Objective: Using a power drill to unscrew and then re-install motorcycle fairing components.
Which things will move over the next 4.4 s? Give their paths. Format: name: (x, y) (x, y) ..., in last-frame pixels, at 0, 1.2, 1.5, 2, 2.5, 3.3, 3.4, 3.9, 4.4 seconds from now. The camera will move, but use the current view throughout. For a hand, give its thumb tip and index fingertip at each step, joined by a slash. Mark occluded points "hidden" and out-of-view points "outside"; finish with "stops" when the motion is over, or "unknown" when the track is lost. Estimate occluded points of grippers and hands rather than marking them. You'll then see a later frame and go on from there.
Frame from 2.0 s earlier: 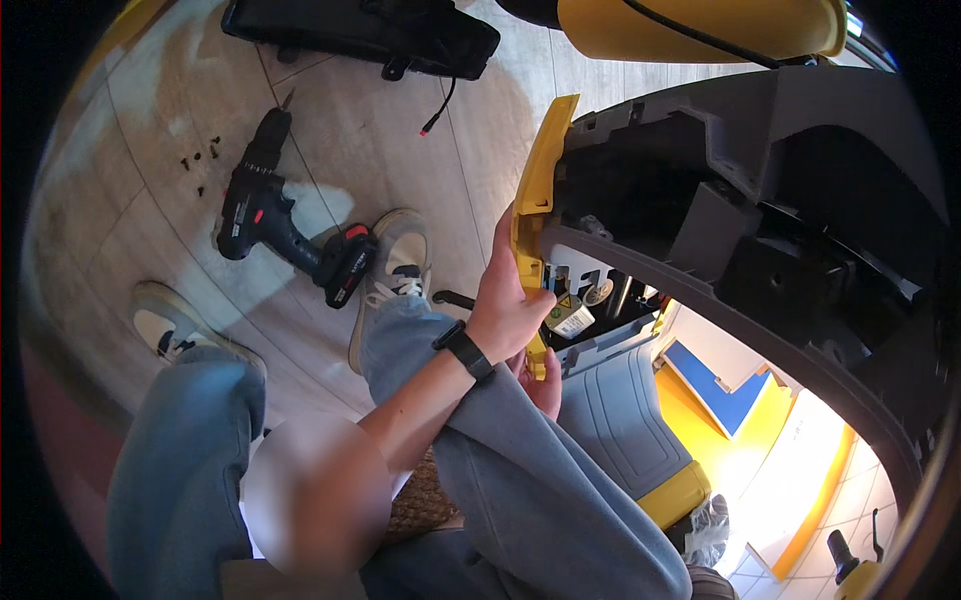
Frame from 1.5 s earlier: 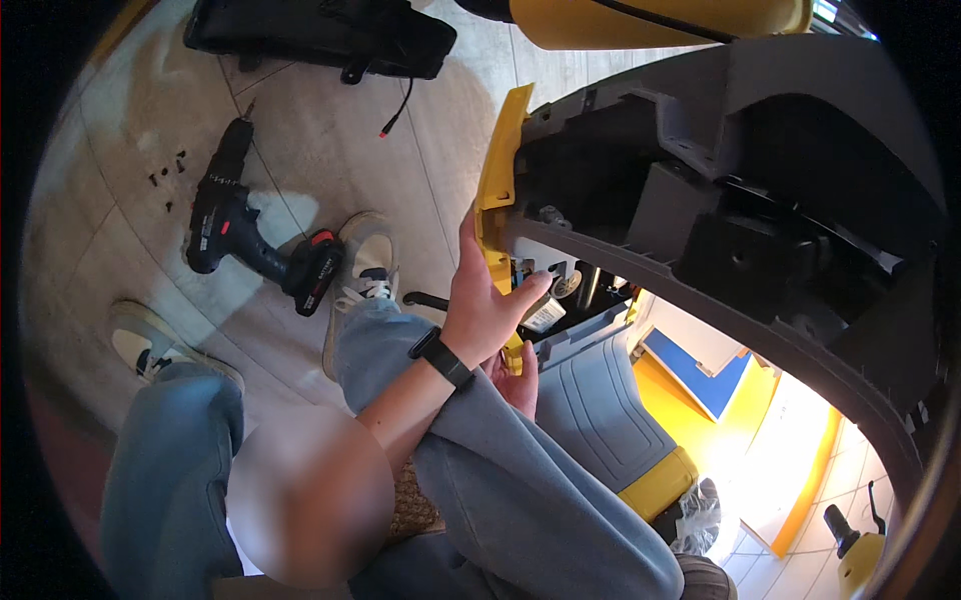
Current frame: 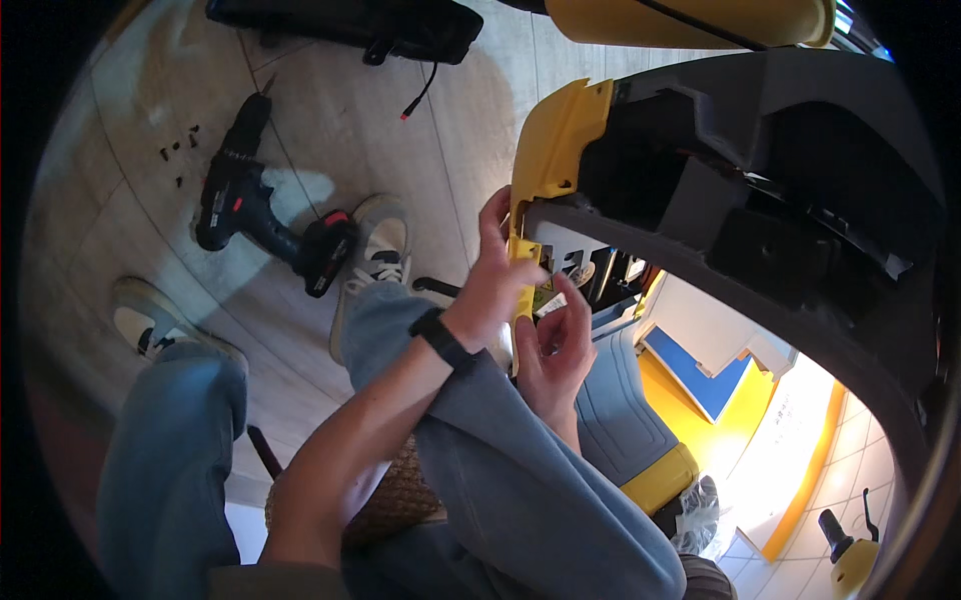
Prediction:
left hand: (537, 254)/(509, 190) (517, 128)/(564, 142) (479, 184)/(530, 197) (508, 188)/(561, 205) (507, 196)/(539, 202) (496, 238)/(511, 232) (495, 243)/(514, 234) (430, 237)/(409, 228) outside/(208, 573)
right hand: (527, 320)/(553, 284) (479, 321)/(476, 324) (478, 314)/(474, 315) (485, 326)/(478, 322) (474, 321)/(468, 317) (449, 291)/(449, 285) (452, 284)/(453, 279) (480, 186)/(475, 184) (383, 245)/(380, 234)

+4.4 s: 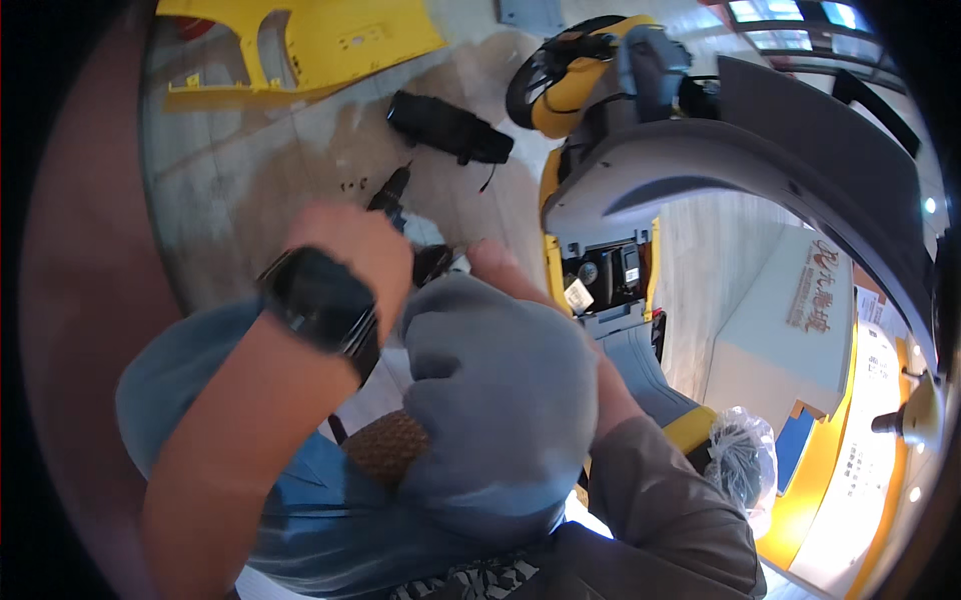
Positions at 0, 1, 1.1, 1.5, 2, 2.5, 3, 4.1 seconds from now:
left hand: (370, 274)/(360, 276) (403, 215)/(373, 209) (357, 196)/(329, 194) (320, 193)/(286, 206) (459, 302)/(456, 311) (432, 249)/(429, 240) (484, 275)/(474, 272) (577, 229)/(588, 273)
right hand: (476, 266)/(473, 262) (576, 313)/(569, 311) (643, 313)/(640, 311) (419, 189)/(409, 199) (384, 184)/(390, 182) (380, 183)/(381, 181) (364, 180)/(370, 177) (564, 333)/(590, 328)

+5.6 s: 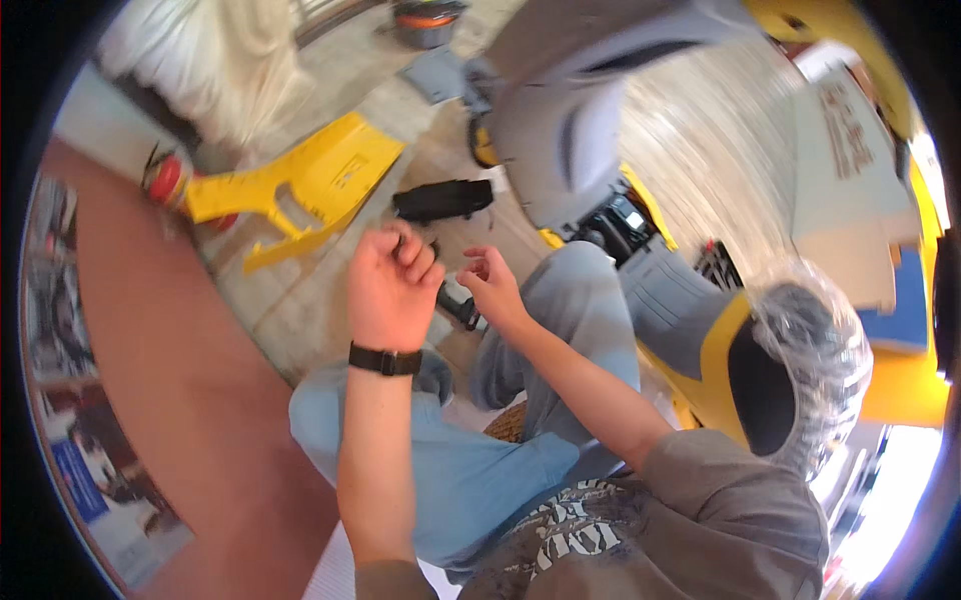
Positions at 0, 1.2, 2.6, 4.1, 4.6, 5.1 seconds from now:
black cordless drill: (451, 301) (444, 293) (662, 399) (654, 391) (658, 374) (665, 348)
small dark screw: hidden hidden (634, 308) (623, 303) (633, 288) hidden
left hand: (390, 235)/(399, 241) (280, 230)/(286, 235) (623, 295)/(636, 296) (617, 291)/(622, 293) (625, 283)/(633, 285) (621, 291)/(624, 299)
right hand: (458, 278)/(469, 253) (423, 295)/(436, 289) (661, 410)/(670, 386) (652, 405)/(660, 382) (651, 391)/(659, 374) (654, 353)/(655, 348)

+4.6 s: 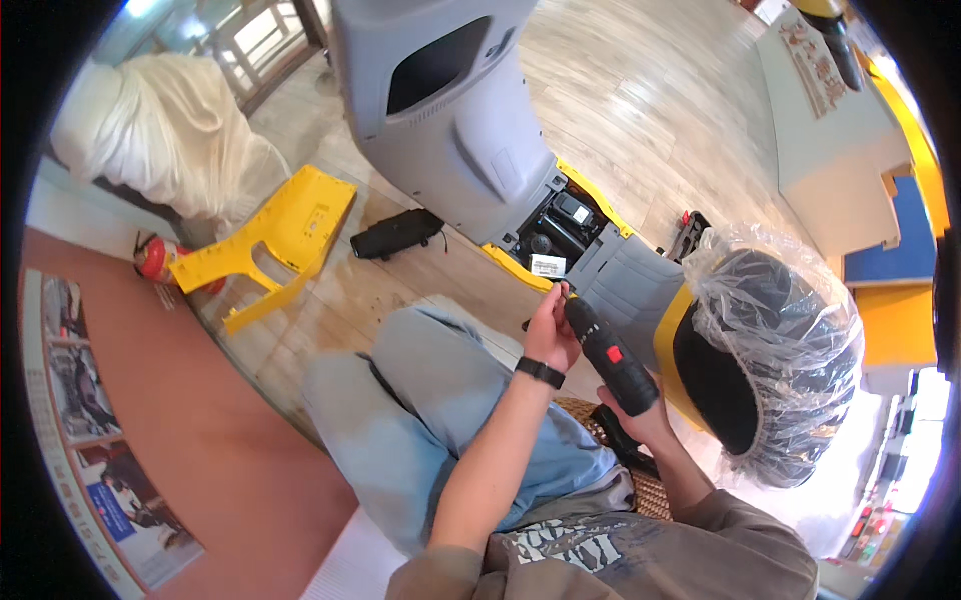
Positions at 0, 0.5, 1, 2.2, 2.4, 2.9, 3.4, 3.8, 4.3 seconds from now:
black cordless drill: (616, 372) (616, 343) (606, 336) (606, 329) (608, 330) stops
left hand: (558, 285)/(567, 285) (577, 290)/(580, 297) (578, 306)/(584, 308) (580, 314)/(590, 322) (567, 320)/(579, 322) (588, 313)/(592, 312) stops
right hand: (599, 394)/(607, 375) (605, 352)/(608, 345) (595, 347)/(598, 342) (592, 338)/(596, 335) (595, 337)/(598, 335) stops

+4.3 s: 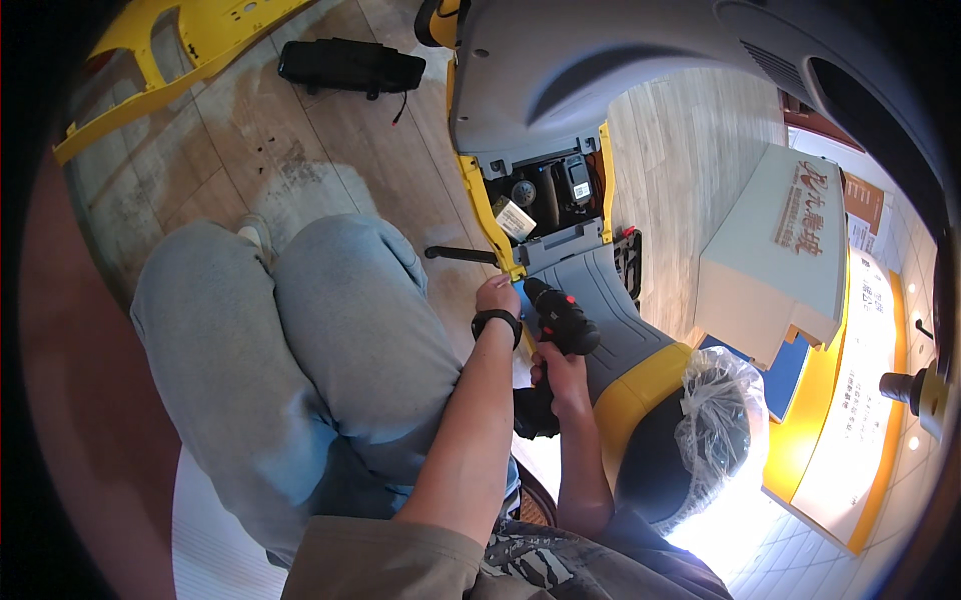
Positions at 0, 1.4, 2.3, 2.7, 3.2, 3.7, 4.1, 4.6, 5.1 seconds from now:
left hand: (504, 280)/(507, 276) (508, 281)/(513, 276) (511, 291)/(516, 278) (519, 293)/(516, 276) (513, 290)/(511, 275) (515, 288)/(512, 276) (512, 282)/(516, 280) (515, 273)/(526, 287) (511, 277)/(516, 283)

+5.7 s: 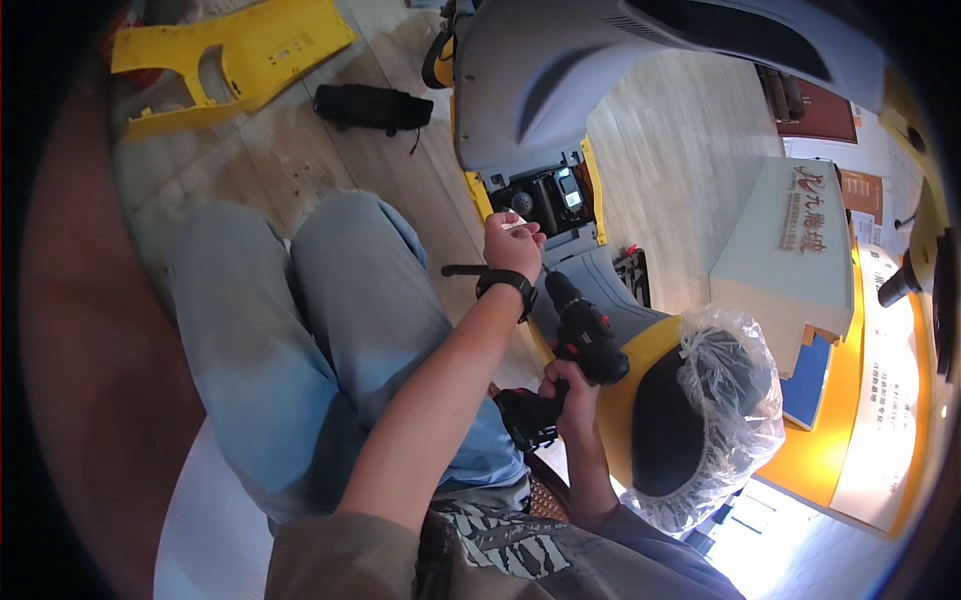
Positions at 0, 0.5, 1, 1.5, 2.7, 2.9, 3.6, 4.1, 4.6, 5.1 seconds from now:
black cordless drill: (578, 360) (593, 396) (596, 416) (591, 419) (589, 401) (587, 397) (606, 215) (643, 189) (655, 203) (655, 185)
small dark screw: hidden hidden (561, 271) (561, 276) (555, 266) (572, 278) (598, 183) (607, 144) (607, 161) (601, 140)
left hand: (527, 229)/(520, 219) (541, 254)/(537, 224) (554, 270)/(562, 249) (556, 275)/(561, 251) (542, 257)/(548, 241) (532, 244)/(540, 240) (499, 244)/(498, 252) (513, 247)/(512, 260) (546, 260)/(545, 269) (561, 256)/(557, 263)
right hand: (555, 365)/(554, 347) (582, 412)/(573, 380) (574, 430)/(576, 398) (567, 428)/(570, 398) (567, 415)/(565, 382) (567, 411)/(564, 379) (615, 195)/(608, 197) (639, 168)/(631, 179) (650, 183)/(640, 195) (652, 169)/(638, 176)

